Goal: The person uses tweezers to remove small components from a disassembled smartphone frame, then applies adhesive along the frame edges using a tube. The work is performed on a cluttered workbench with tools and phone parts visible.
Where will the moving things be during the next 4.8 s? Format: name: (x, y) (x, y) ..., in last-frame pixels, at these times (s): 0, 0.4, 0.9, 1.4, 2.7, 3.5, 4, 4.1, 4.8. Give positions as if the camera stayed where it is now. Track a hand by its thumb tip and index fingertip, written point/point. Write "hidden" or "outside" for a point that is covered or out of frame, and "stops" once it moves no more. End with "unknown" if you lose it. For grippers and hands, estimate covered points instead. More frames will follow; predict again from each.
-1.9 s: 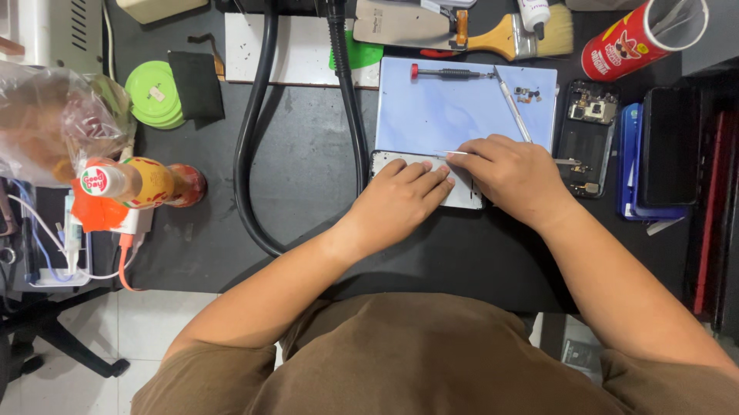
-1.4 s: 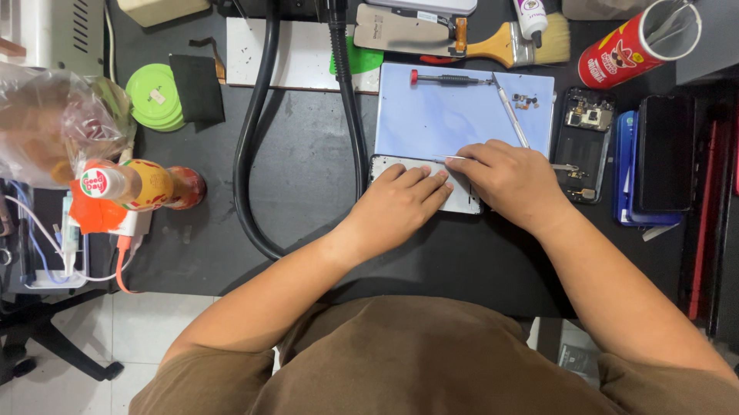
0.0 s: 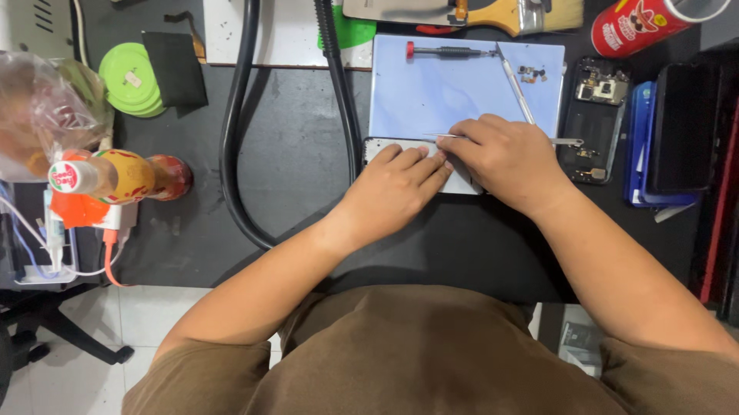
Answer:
metal tweezers: (471, 137) (469, 140) (459, 135) (454, 128) (453, 123) (439, 129) (437, 126) (436, 125) (440, 118)
right hand: (463, 155)/(448, 142) (460, 156)/(444, 144) (448, 145)/(436, 133) (428, 140)/(442, 127) (431, 142)/(433, 124) (430, 136)/(433, 129) (419, 135)/(426, 128) (420, 134)/(428, 126) (420, 134)/(432, 121)

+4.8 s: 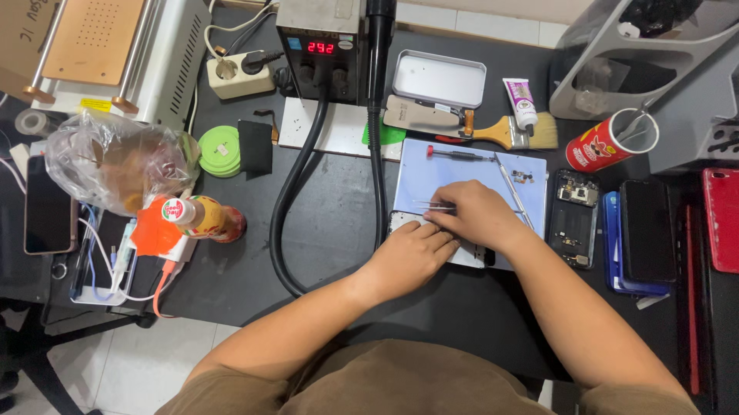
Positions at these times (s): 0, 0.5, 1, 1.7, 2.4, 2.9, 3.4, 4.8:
metal tweezers: (445, 206) (451, 207) (450, 203) (443, 207) (435, 211) (440, 208) (436, 211) (470, 205)
right hand: (429, 215)/(438, 208) (439, 217)/(439, 213) (433, 216)/(440, 210) (426, 214)/(439, 209) (433, 215)/(437, 210) (428, 215)/(429, 209) (429, 215)/(437, 210) (461, 209)/(477, 213)

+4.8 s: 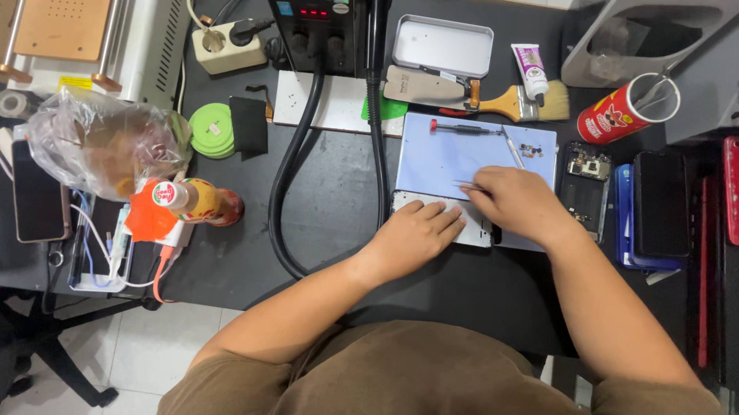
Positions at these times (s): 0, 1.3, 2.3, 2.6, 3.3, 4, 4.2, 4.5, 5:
metal tweezers: (476, 187) hidden (491, 196) stops
smartphone frame with silver plate: (442, 219) (449, 178) (494, 248) (487, 238) (483, 236) (465, 230) stops
white and purple adhesive tube: (530, 70) (530, 70) (530, 70) (530, 70) (530, 70) (530, 70) (530, 70) (530, 70) (582, 39)
small black tube cap: (539, 100) (539, 100) (539, 100) (539, 100) (539, 100) (539, 100) (539, 100) (539, 100) (516, 126)
left hand: (440, 237)/(460, 218) (408, 183)/(513, 143) (488, 271)/(532, 259) (481, 261)/(521, 257) (439, 261)/(427, 180) (443, 260)/(452, 202) (442, 258)/(452, 202) (443, 262)/(451, 203) (456, 231)/(450, 186)
right hand: (467, 191)/(483, 194) (490, 189)/(503, 159) (532, 231)/(466, 226) (515, 274)/(458, 241) (480, 272)/(487, 203) (464, 263)/(466, 218) (478, 230)/(494, 187) (534, 105)/(568, 78) (588, 84)/(605, 72)

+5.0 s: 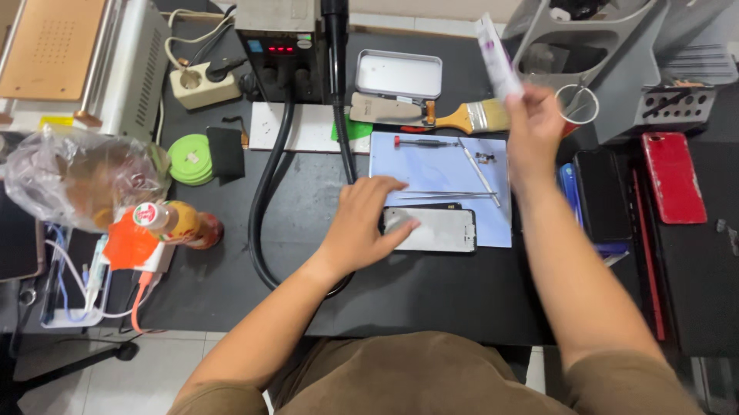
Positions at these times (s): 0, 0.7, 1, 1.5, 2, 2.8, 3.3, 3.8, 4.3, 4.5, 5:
white and purple adhesive tube: (499, 60) (439, 141) (481, 170) (475, 171) (474, 167) (410, 133) (397, 131) (370, 119) (376, 120) (377, 121) (431, 165)
small black tube cap: (464, 137) (437, 171) (426, 185) (425, 178) (423, 182) (380, 174) (373, 172) (356, 161) (360, 163) (361, 164) (381, 169)
left hand: (414, 225)/(404, 184) (432, 194)/(424, 170) (426, 195)/(424, 175) (423, 187)/(420, 180) (422, 195)/(414, 188) (408, 165)/(397, 159) (396, 160)/(391, 152) (382, 143)/(378, 148) (384, 146)/(381, 146) (387, 149)/(384, 142) (404, 188)/(403, 161)
right hand: (510, 95)/(522, 85) (437, 184)/(461, 135) (439, 190)/(457, 154) (461, 175)/(454, 166) (461, 176)/(454, 165) (464, 113)/(469, 95) (447, 107)/(428, 95) (450, 109)/(438, 105) (435, 104)/(435, 102) (441, 103)/(437, 103) (459, 178)/(432, 146)

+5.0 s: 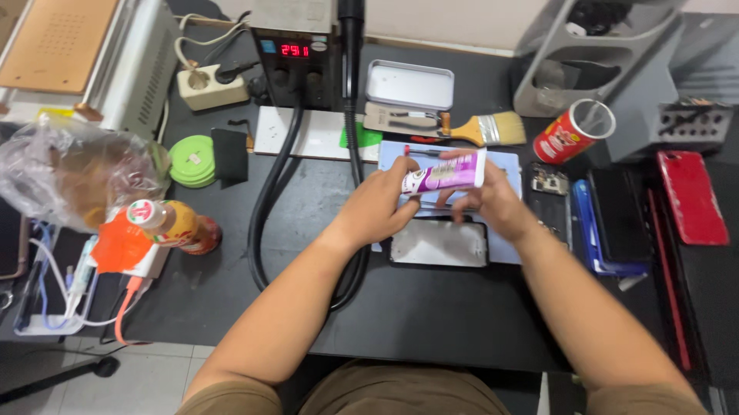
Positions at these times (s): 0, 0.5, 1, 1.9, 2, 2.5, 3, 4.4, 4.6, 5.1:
metal tweezers: (439, 209) (439, 209) (439, 209) (439, 209) (439, 209) (453, 182) (454, 189) (454, 189) (454, 189) hidden
smartphone frame with silver plate: (439, 242) (439, 242) (439, 242) (439, 242) (439, 242) (439, 242) (437, 240) (404, 194) (404, 194) (420, 203)
white and purple adhesive tube: (446, 174) (460, 179) (455, 188) (453, 196) (458, 193) (462, 197) (445, 239) (501, 179) (487, 187) (458, 199)
small black tube cap: (392, 179) (414, 185) (411, 182) (419, 191) (412, 184) (407, 189) hidden hidden hidden hidden
left hand: (415, 198)/(415, 171) (425, 199)/(425, 176) (414, 179)/(397, 191) (420, 183)/(400, 202) (414, 173)/(397, 194) (405, 194)/(399, 187) (407, 179)/(406, 168) (356, 147)/(433, 145) (363, 148)/(433, 145) (378, 155)/(448, 158)
right hand: (474, 190)/(445, 158) (475, 187)/(466, 169) (464, 201)/(473, 186) (452, 209)/(456, 190) (455, 205)/(466, 182) (445, 206)/(455, 183) (438, 264)/(432, 222) (489, 199)/(505, 161) (474, 209)/(484, 186) (452, 217)/(467, 196)

